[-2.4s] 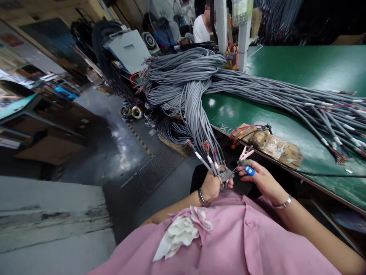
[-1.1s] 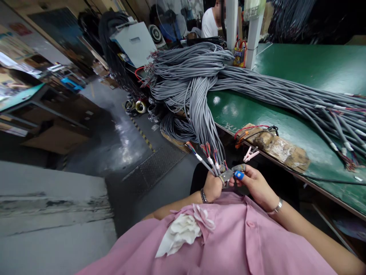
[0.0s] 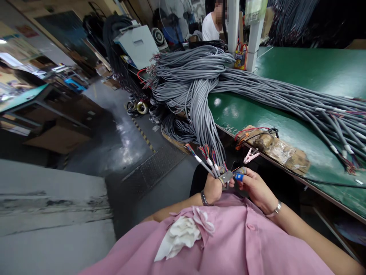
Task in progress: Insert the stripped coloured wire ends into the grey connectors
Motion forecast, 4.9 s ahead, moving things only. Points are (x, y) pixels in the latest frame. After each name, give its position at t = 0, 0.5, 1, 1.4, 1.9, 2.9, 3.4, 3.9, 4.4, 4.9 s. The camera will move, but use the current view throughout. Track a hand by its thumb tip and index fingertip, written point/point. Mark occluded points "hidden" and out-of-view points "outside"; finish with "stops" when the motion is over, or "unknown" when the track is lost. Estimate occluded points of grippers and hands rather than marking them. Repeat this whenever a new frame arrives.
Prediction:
bunch of grey cables with coloured wire ends: (210, 166) (209, 164) (210, 166) (213, 159) (219, 158) (216, 159) (219, 157) (215, 159) (218, 159) (212, 159)
left hand: (231, 172)/(230, 177) (230, 170)/(229, 176) (230, 172)/(229, 178) (235, 170)/(234, 176) (243, 169)/(241, 176) (238, 169)/(237, 177) (241, 168)/(238, 176) (238, 168)/(236, 175) (240, 169)/(238, 175) (234, 167)/(234, 174)
right hand: (237, 176)/(239, 178) (236, 175)/(239, 178) (235, 172)/(237, 175) (261, 156)/(248, 161) (260, 151)/(252, 157) stops

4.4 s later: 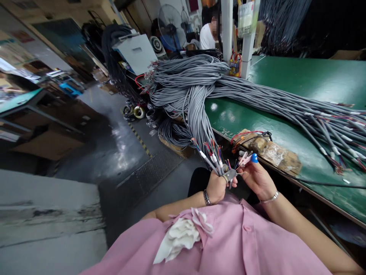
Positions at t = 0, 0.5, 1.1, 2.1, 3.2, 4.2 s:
bunch of grey cables with coloured wire ends: (214, 162) (208, 163) (211, 163) (214, 170) (217, 163) (212, 169)
left hand: (235, 171)/(233, 177) (230, 170)/(230, 177) (232, 169)/(232, 175) (236, 180)/(234, 185) (239, 172)/(238, 179) (234, 177)/(233, 183)
right hand: (253, 155)/(245, 157) (253, 155)/(244, 158) (251, 153)/(246, 154) (236, 174)/(234, 176) (252, 154)/(245, 158) (238, 176)/(239, 178)

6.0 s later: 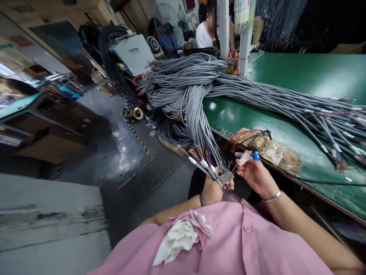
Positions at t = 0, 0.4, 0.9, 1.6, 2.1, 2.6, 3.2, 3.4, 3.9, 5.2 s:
bunch of grey cables with coloured wire ends: (206, 166) (210, 163) (210, 166) (217, 174) (192, 187) (177, 182) (216, 176) (212, 175) stops
left hand: (230, 173)/(230, 179) (233, 169)/(233, 175) (231, 171)/(232, 178) (235, 188)/(234, 184) (213, 189)/(221, 188) (198, 184)/(207, 187) (241, 197)/(234, 197) (234, 182)/(232, 189) (230, 180)/(229, 184) (231, 180)/(230, 187)
right hand: (254, 155)/(242, 160) (252, 155)/(245, 158) (257, 155)/(245, 160) (234, 187)/(231, 178) (251, 188)/(250, 181) (253, 190)/(253, 184) (236, 182)/(238, 184) (236, 179)/(237, 181) (234, 179)/(233, 176) (234, 178)/(235, 178)

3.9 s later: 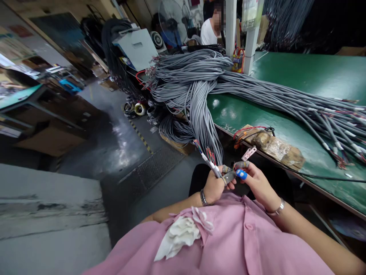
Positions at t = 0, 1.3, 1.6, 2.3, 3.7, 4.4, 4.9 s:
bunch of grey cables with coloured wire ends: (213, 167) (214, 167) (210, 166) (217, 166) (224, 153) stops
left hand: (234, 173)/(232, 177) (235, 173)/(234, 180) (231, 169)/(231, 174) (237, 175)/(234, 182) (243, 169)/(239, 173) stops
right hand: (238, 172)/(237, 170) (239, 171)/(238, 172) (238, 174)/(240, 177) (241, 168)/(241, 171) (255, 149)/(249, 153) (257, 151)/(248, 156) (258, 148)/(248, 154)

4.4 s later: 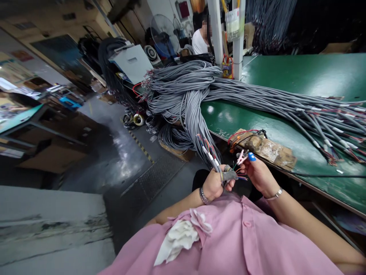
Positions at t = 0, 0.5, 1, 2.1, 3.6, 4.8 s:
bunch of grey cables with coloured wire ends: (214, 161) (216, 160) (210, 167) (210, 166) (210, 163) (217, 176)
left hand: (235, 173)/(233, 177) (237, 171)/(234, 176) (234, 172)/(232, 177) (232, 168)/(231, 174) (231, 167)/(230, 172) (238, 190)/(233, 190)
right hand: (249, 155)/(242, 160) (250, 152)/(242, 158) (249, 155)/(243, 159) (251, 154)/(242, 159) (249, 153)/(244, 156) (230, 180)/(233, 182)

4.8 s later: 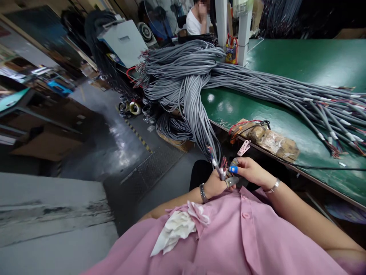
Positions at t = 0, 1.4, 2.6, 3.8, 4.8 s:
bunch of grey cables with coloured wire ends: (217, 167) (212, 166) (209, 163) (211, 163) (208, 164)
left hand: (238, 180)/(233, 181) (232, 171)/(230, 175) (229, 168)/(229, 173) (233, 170)/(230, 177) (228, 168)/(227, 172)
right hand: (231, 170)/(233, 173) (229, 167)/(232, 170) (230, 164)/(233, 168) (233, 168)/(233, 162) (231, 165)/(233, 167)

